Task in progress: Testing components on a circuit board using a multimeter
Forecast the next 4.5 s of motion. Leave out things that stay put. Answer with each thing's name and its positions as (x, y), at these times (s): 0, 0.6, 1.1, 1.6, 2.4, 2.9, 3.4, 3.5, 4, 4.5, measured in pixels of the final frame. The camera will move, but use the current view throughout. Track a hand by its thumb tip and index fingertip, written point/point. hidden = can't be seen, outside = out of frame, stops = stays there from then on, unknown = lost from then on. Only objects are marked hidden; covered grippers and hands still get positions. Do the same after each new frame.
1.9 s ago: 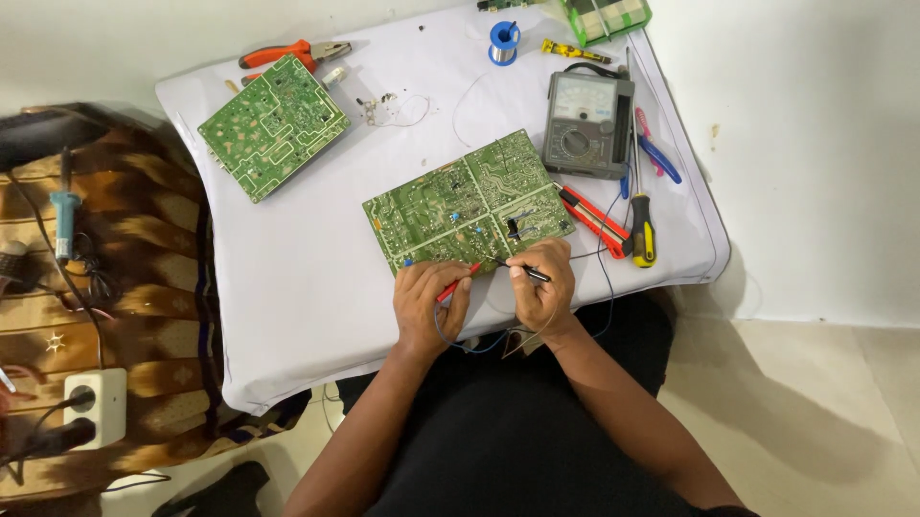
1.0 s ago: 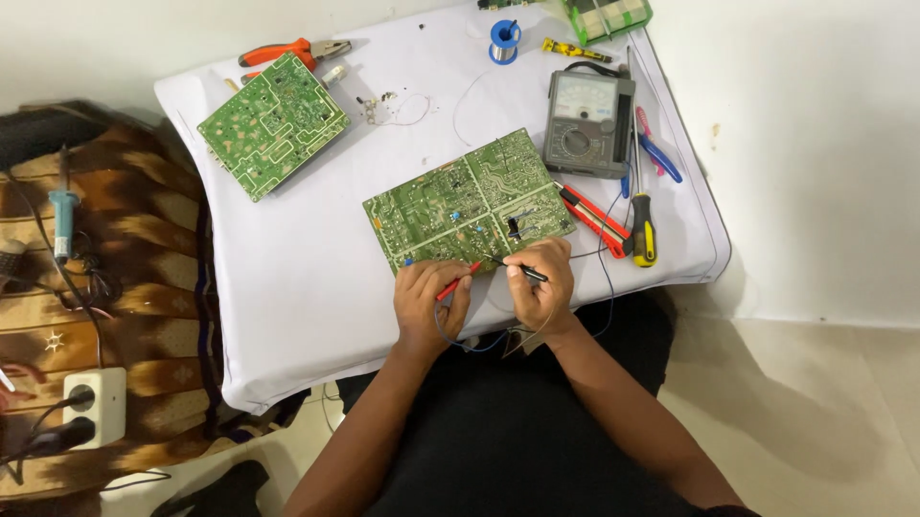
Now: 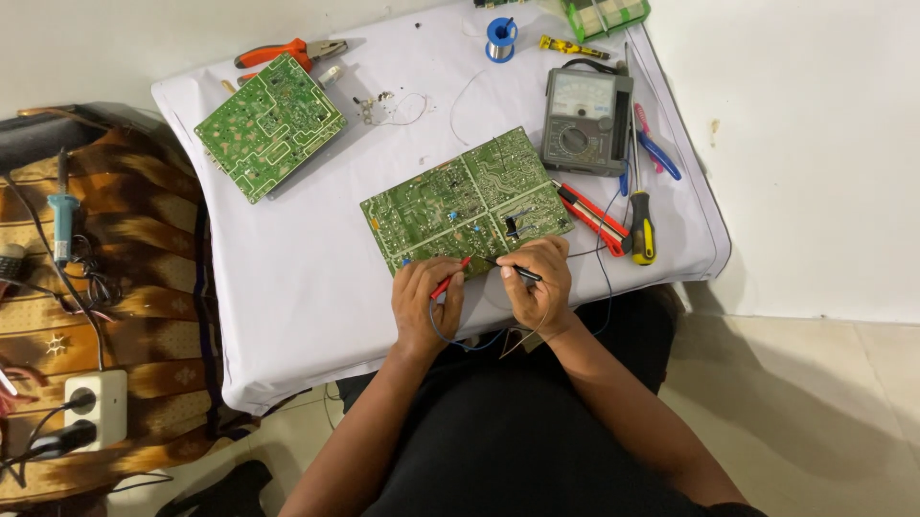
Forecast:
right hand: (505, 266)/(500, 264) (505, 263)/(499, 263) (505, 264)/(501, 263) (504, 264)/(500, 263) (524, 265)/(517, 267) stops

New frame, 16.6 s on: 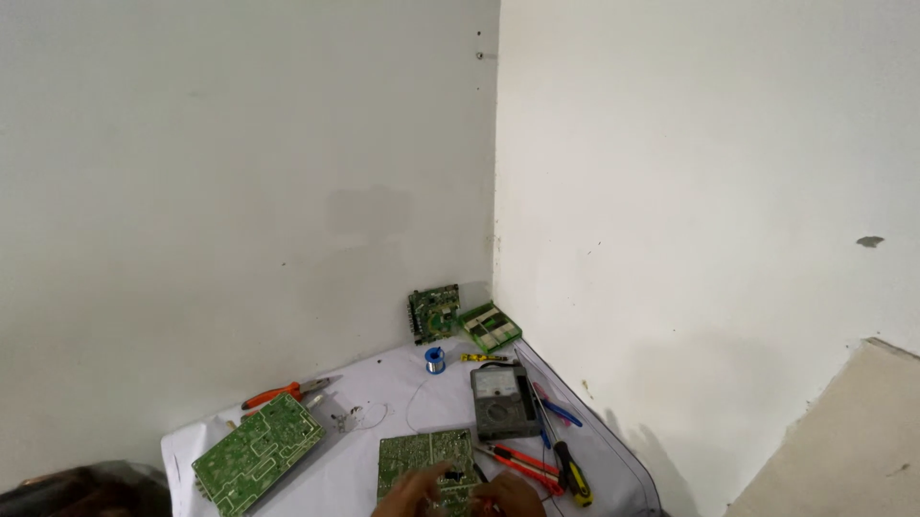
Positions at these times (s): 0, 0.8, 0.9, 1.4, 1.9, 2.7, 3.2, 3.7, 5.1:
red multimeter probe: hidden (360, 401) (363, 406) (358, 415) (358, 415) (363, 412) (379, 422) (383, 432) (386, 434)
black multimeter probe: (492, 506) (490, 439) (489, 448) (493, 482) (493, 475) (489, 474) (475, 469) (480, 470) (487, 478)
green circuit board with white cross lines: (427, 477) (413, 471) (409, 477) (388, 493) (394, 482) (394, 469) stops
right hand: (477, 493)/(473, 494) (478, 449)/(477, 433) (478, 452)/(478, 435) (485, 486)/(484, 468) (479, 477)/(478, 464) (472, 475)/(472, 464) (472, 469)/(466, 457) (480, 471)/(475, 463) (477, 471)/(480, 471)

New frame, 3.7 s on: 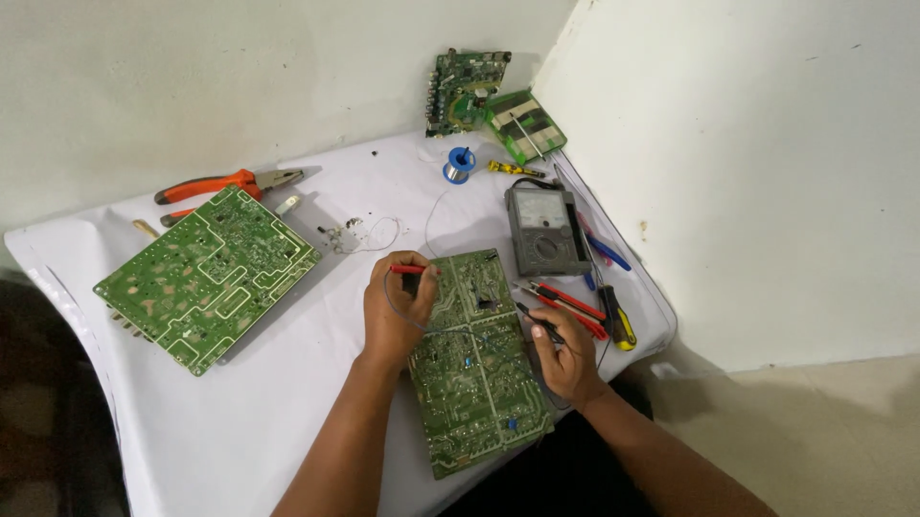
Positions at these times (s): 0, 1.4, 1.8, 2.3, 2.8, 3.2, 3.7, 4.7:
left hand: (432, 269)/(425, 264) (434, 270)/(432, 271) (431, 269)/(433, 282) (431, 272)/(430, 274) (432, 267)/(429, 274) (429, 271)/(429, 275) (431, 272)/(426, 274) (434, 268)/(425, 266)

